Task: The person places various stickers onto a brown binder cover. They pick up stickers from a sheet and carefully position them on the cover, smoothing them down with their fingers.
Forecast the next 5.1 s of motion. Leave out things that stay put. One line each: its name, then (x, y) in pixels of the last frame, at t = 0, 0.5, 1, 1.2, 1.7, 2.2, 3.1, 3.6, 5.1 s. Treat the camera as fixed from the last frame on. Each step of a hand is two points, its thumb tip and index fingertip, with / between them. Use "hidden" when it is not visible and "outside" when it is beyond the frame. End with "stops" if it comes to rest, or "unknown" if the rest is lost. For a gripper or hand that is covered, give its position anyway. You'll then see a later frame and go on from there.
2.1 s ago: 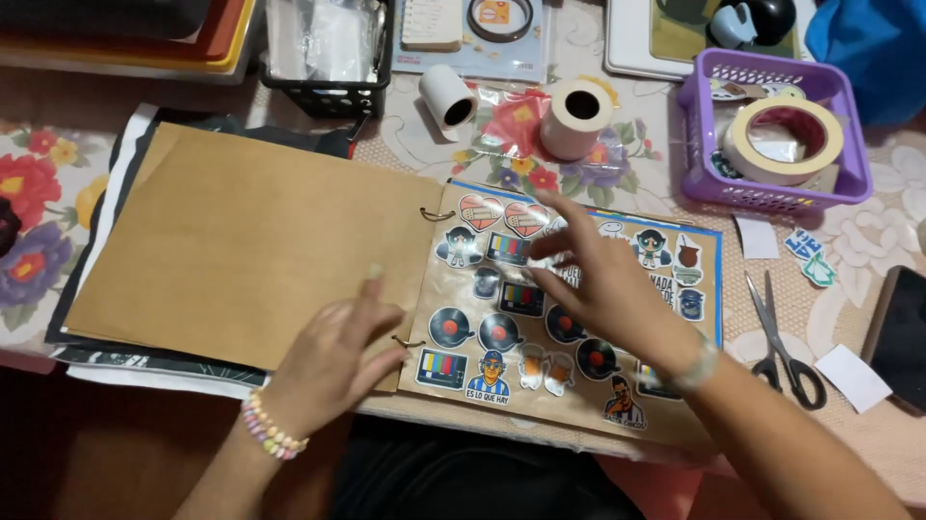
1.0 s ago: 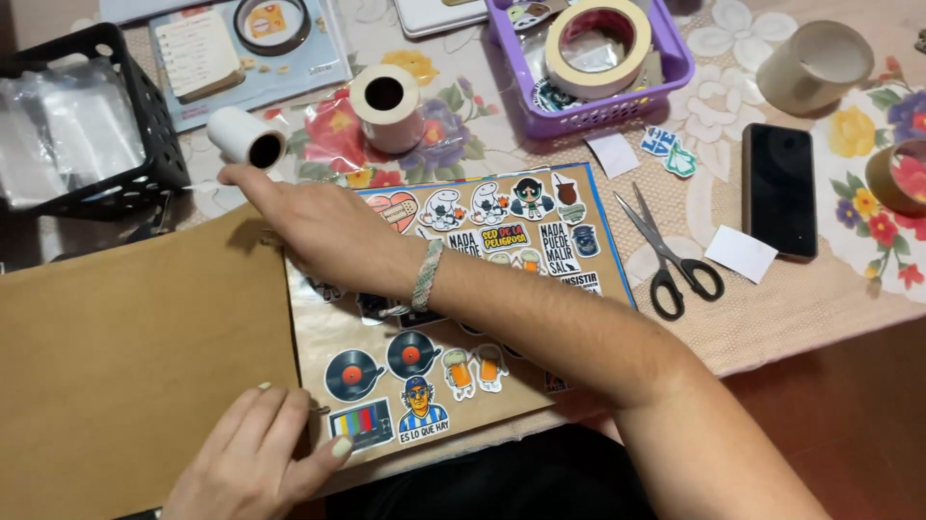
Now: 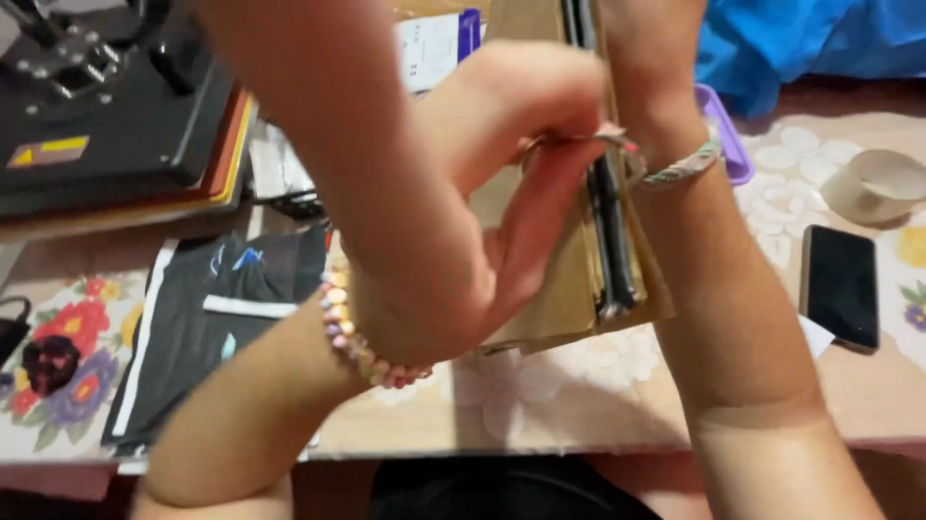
brown ring binder: (579, 173) (594, 204) (511, 322) stops
blue LOVE sticker: hidden hidden hidden (521, 176) (465, 205) (418, 229) (392, 240) (401, 233) hidden
Powerpuff Girl sticker: (399, 289) (399, 289) (399, 289) (399, 289) (399, 289) (399, 289) (391, 290) (386, 279) (375, 269)
left hand: (580, 120)/(569, 169) (447, 255)/(205, 273) (350, 384)/(251, 360) (364, 365)/(295, 307) (395, 291)/(366, 212) (394, 300)/(365, 211) (398, 322)/(368, 220) (397, 326)/(367, 218) (400, 291)/(379, 219)
right hand: (449, 42)/(459, 17) (464, 73)/outside (375, 259)/(385, 204) (517, 203)/(523, 180) (518, 312)/(522, 255) (429, 276)/(421, 231) (405, 279)/(395, 242) (408, 276)/(407, 234) (448, 286)/(430, 232)

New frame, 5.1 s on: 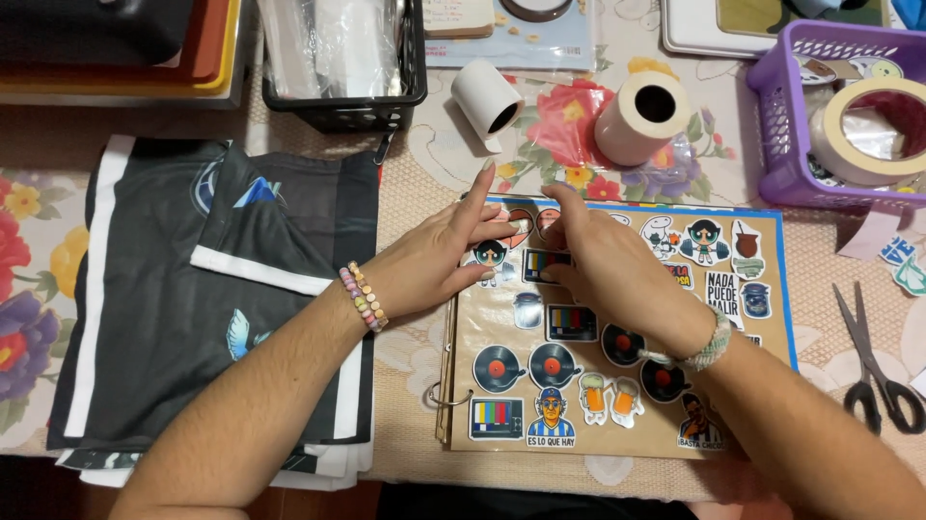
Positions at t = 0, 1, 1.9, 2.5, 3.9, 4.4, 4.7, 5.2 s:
blue LOVE sticker: hidden (538, 204) (571, 158) (509, 292) (506, 290) (488, 309) stops
left hand: (492, 273)/(490, 170) (494, 276)/(486, 164) (496, 279)/(486, 167) (504, 303)/(484, 169) (496, 292)/(476, 164) (469, 258)/(456, 160) (464, 257)/(456, 163) (481, 305)/(484, 178)
right hand: (557, 274)/(546, 193) (559, 256)/(550, 204) (536, 232)/(575, 157) (537, 318)/(526, 300) (519, 284)/(516, 249) (500, 305)/(503, 296) stops

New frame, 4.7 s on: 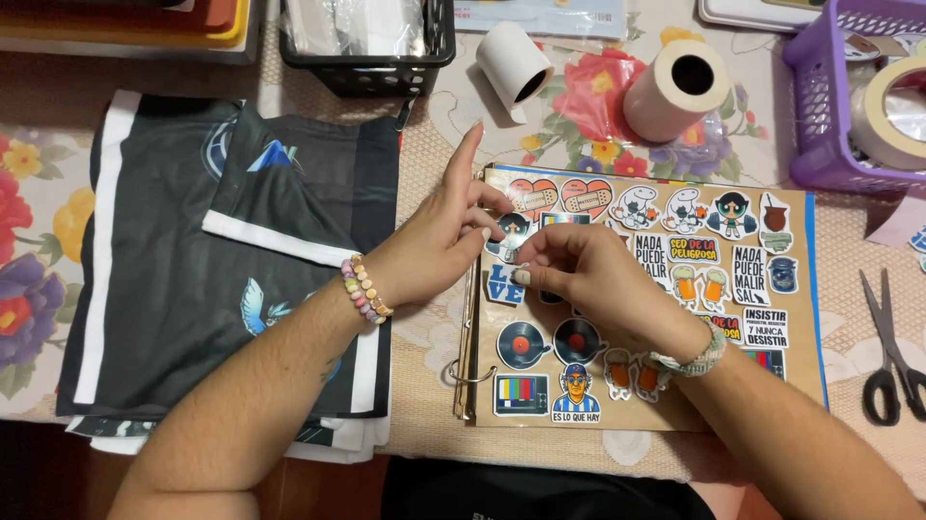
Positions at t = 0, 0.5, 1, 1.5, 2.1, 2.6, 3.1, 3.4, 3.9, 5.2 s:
dark blue jar sticker: (550, 287) (550, 287) (550, 287) (553, 286) (539, 281) (532, 278) (595, 260) (615, 236) (534, 254) (577, 194)
left hand: (482, 230)/(477, 130) (497, 280)/(507, 146) (507, 293)/(538, 168) (513, 287)/(544, 192) (513, 289)/(538, 189) (515, 290)/(541, 190) (516, 289)/(539, 184) (517, 293)/(546, 185) (510, 253)/(521, 143) (504, 263)/(560, 176)
right hand: (515, 277)/(516, 269) (514, 276)/(518, 275) (586, 243)/(594, 227) (560, 287)/(556, 266) (540, 272)/(548, 275) (540, 273)/(540, 267) (599, 252)/(611, 247) (614, 233)/(625, 217) (542, 265)/(554, 262) (597, 290)/(599, 288)

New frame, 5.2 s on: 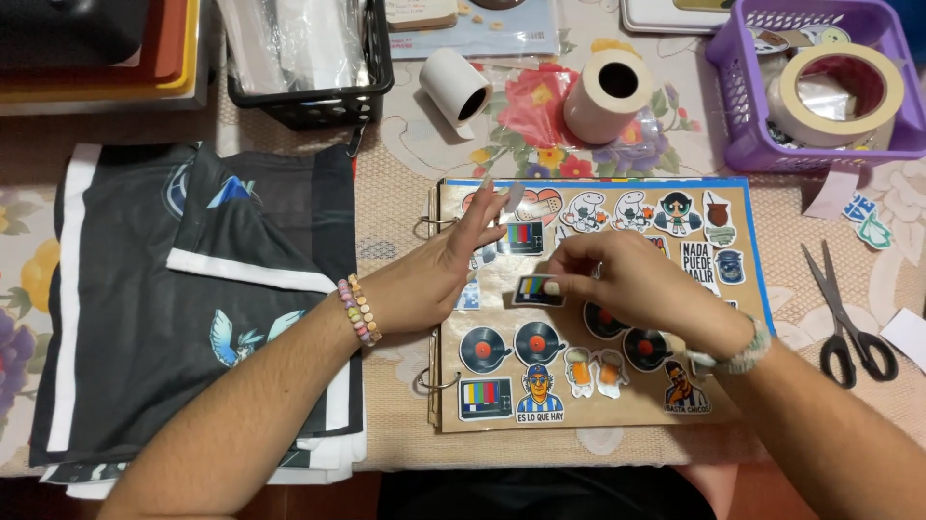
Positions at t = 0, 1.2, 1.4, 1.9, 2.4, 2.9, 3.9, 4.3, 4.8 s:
dark blue jar sticker: (514, 198) (511, 198) (516, 198) (521, 200) (520, 200) (532, 212) (532, 295) (499, 305) (498, 305)
retro TV sticker: (538, 290) (508, 273) stops
left hand: (461, 270)/(498, 184) (464, 273)/(495, 187) (468, 272)/(495, 184) (487, 273)/(503, 188) (487, 275)/(500, 188) (486, 282)/(473, 161) (479, 279)/(469, 168) (454, 277)/(476, 175) (451, 279)/(475, 177)
right hand: (552, 287)/(554, 286) (580, 233)/(595, 204) (583, 259)/(585, 228) (584, 245)/(587, 245) (565, 238)/(570, 240) (565, 215)/(578, 203) (542, 289)/(536, 284) (503, 299)/(506, 284) (502, 303)/(508, 281)

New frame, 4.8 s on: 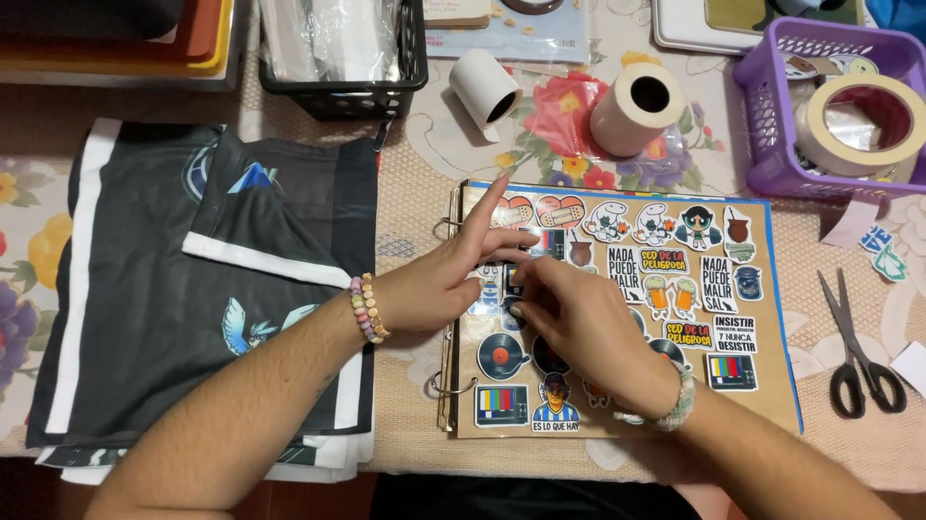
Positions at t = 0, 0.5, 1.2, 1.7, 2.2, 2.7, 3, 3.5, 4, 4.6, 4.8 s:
left hand: (470, 283)/(504, 182) (474, 283)/(506, 179) (506, 310)/(540, 251) (508, 312)/(539, 218) (516, 339)/(540, 223) (509, 321)/(539, 224) (511, 321)/(538, 224) (510, 323)/(537, 221) (521, 296)/(540, 205) (620, 279)/(658, 197) (621, 280)/(657, 196)
right hand: (518, 311)/(526, 289) (504, 315)/(528, 279) (574, 273)/(579, 247) (692, 242)/(671, 237) (660, 286)/(661, 271) (630, 266)/(639, 253) (635, 249)/(643, 261) (597, 267)/(629, 232) (683, 264)/(677, 247) (676, 256)/(675, 254) (679, 252)/(677, 257)

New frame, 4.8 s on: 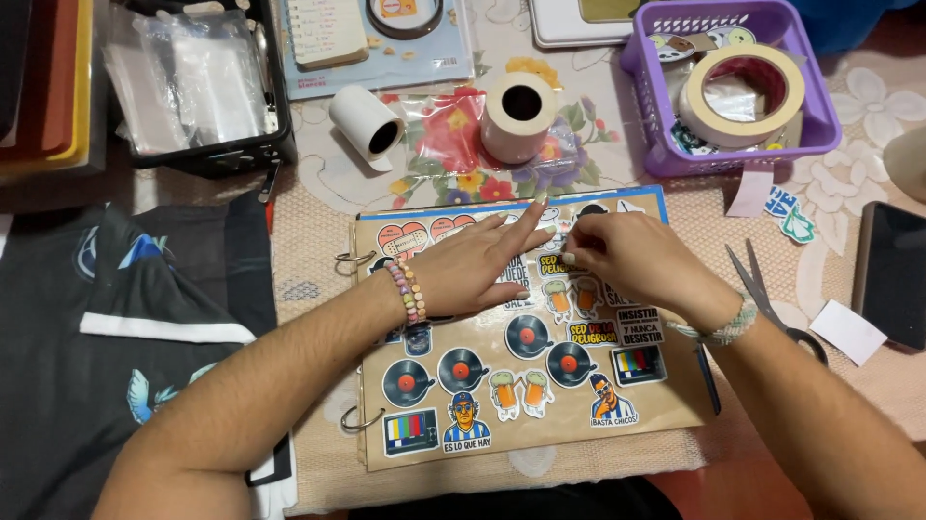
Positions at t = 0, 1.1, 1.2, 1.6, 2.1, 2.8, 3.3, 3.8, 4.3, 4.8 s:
left hand: (525, 289)/(541, 203) (524, 289)/(544, 208) (527, 289)/(554, 215) (525, 288)/(559, 222) stops
right hand: (572, 254)/(575, 258) (583, 249)/(588, 227) (597, 251)/(606, 237) (586, 300)/(595, 287) (580, 290)/(584, 296) (568, 292)/(574, 297) (563, 291)/(590, 254) (632, 232)/(671, 203) (629, 277)/(631, 251) (622, 272)/(623, 270)

